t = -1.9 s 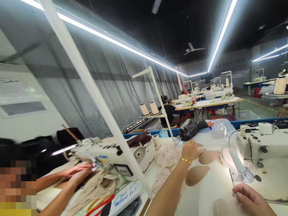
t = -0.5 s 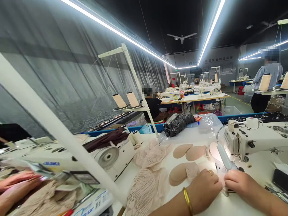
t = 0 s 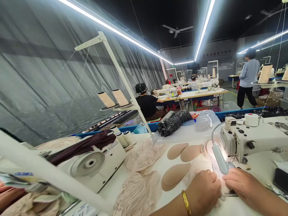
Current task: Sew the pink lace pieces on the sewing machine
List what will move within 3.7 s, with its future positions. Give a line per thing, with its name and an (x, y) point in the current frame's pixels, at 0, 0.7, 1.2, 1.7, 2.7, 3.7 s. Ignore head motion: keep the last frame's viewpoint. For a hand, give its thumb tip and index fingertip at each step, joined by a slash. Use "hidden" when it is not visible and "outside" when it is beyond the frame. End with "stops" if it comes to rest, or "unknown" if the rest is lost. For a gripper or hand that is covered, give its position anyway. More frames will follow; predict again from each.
pink lace piece: (201, 175) (202, 175) (203, 174) (202, 174) (202, 173) (206, 166)
beige foam bra pad: (223, 188) (227, 187) (228, 185) (227, 185) (229, 186) (229, 183)
left hand: (220, 192)/(215, 192) (222, 189)/(221, 190) (223, 189)/(222, 189) (224, 189)/(223, 190) (225, 190)/(224, 189) (225, 181)/(223, 180)
right hand: (231, 183)/(227, 192) (240, 190)/(234, 198) (235, 177)/(233, 185) (234, 178)/(232, 186) (240, 197)/(236, 204) (235, 179)/(226, 179)

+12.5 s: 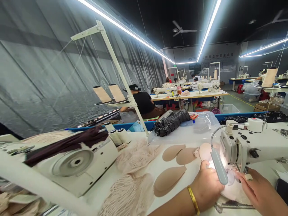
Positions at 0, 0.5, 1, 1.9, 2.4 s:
pink lace piece: (226, 182) (227, 183) (226, 180) (215, 161) hidden
beige foam bra pad: (232, 190) (232, 190) (231, 184) (219, 162) hidden
left hand: (216, 186)/(217, 191) (219, 186)/(218, 191) (227, 200)/(223, 201) (221, 183)/(218, 184) unknown
right hand: (241, 181)/(235, 176) (244, 180)/(236, 173) (242, 195)/(239, 202) (237, 187)/(228, 187) (237, 186)/(232, 188)

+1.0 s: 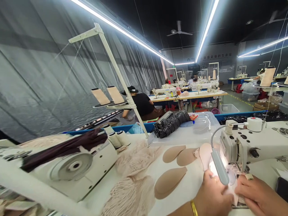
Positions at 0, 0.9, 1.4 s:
pink lace piece: (227, 180) (216, 160) hidden
beige foam bra pad: (232, 184) (220, 162) hidden
left hand: (229, 200)/(225, 201) (222, 183)/(220, 184) unknown
right hand: (243, 194)/(241, 201) (238, 186)/(229, 186) (238, 185)/(233, 188)

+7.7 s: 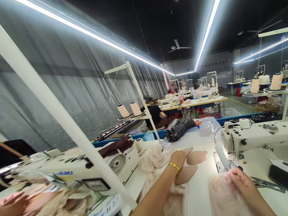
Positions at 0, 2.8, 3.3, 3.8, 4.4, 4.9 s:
pink lace piece: (225, 196) (215, 194) (208, 177) (208, 174) (208, 175) (209, 166)
right hand: (230, 171)/(227, 180) (227, 191)/(225, 197) (236, 180)/(229, 184) (241, 184)/(236, 193) (243, 185)/(234, 188) (239, 177)/(231, 178)

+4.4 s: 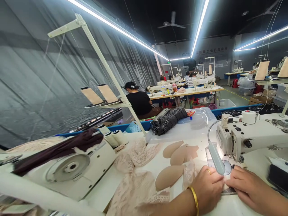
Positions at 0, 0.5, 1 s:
pink lace piece: (199, 176) (200, 165) (200, 163)
left hand: (220, 189)/(223, 188) (220, 180)/(220, 179) (219, 175)/(218, 176)
right hand: (238, 189)/(228, 191) (234, 178)/(224, 179) (233, 177)/(224, 176)

